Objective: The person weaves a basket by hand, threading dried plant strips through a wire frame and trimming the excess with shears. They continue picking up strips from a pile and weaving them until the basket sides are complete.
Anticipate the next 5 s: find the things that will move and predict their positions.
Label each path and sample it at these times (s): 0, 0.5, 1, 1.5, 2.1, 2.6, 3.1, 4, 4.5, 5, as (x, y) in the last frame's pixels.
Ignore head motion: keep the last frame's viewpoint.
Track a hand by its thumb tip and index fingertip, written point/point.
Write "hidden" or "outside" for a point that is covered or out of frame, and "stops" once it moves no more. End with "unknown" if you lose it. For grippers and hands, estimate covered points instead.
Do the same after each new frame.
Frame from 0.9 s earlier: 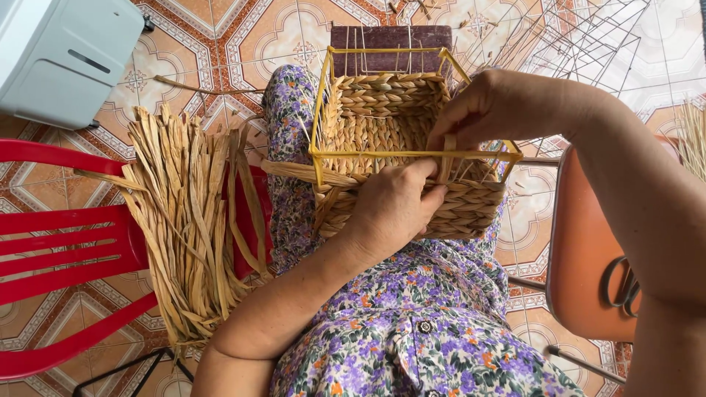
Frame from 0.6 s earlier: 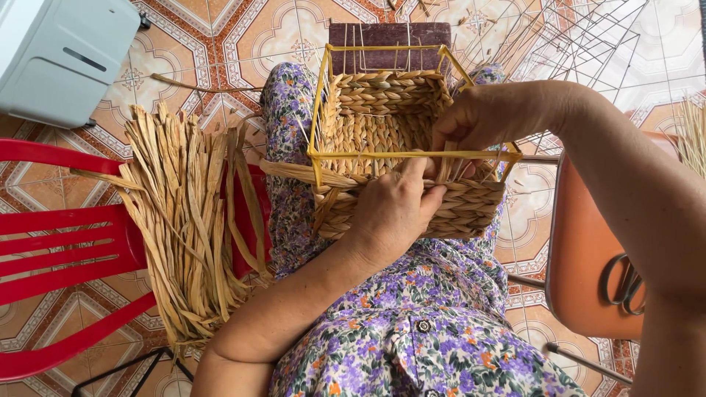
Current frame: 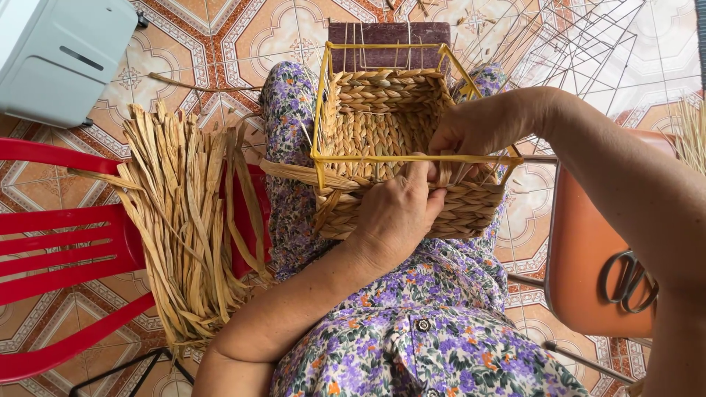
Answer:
woven basket with yellow wire frame: (403, 143) (404, 142) (405, 141) (405, 143) (406, 144) (403, 145) (404, 147) (403, 147) (401, 143) (392, 154)
short dried plant strip: (445, 173) (450, 173) (448, 177) (456, 203) (470, 207) (447, 163) (458, 176) (459, 174) (462, 188) (455, 194)
left hand: (443, 190)/(429, 175) (441, 179)/(437, 175) (445, 164)/(438, 173) (441, 175)/(435, 172) (434, 184)/(449, 170) (441, 198)/(448, 162) (452, 178)/(472, 171) (450, 176)/(463, 167) (453, 175)/(462, 168) (298, 167)/(292, 154)
right hand: (453, 181)/(450, 181) (452, 154)/(434, 140) (458, 184)/(467, 178) (478, 220)/(479, 212) (474, 207)/(467, 198) (494, 190)/(501, 163) (480, 216)/(475, 182) (474, 180)/(483, 177) (467, 198)/(480, 192) (465, 202)/(463, 190)

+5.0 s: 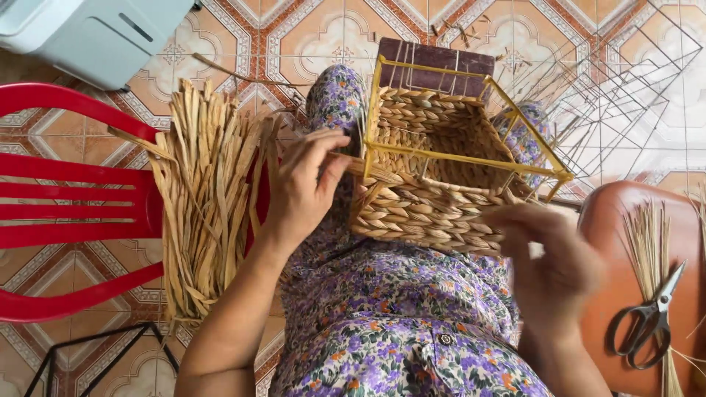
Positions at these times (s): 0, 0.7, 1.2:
long dried plant strip: (351, 164) (331, 164) (357, 175)
left hand: (350, 158)/(347, 145) (372, 219)/(344, 199) (354, 189)/(351, 171)
right hand: (507, 222)/(509, 209) (389, 181)/(383, 172) (388, 182)/(387, 174)

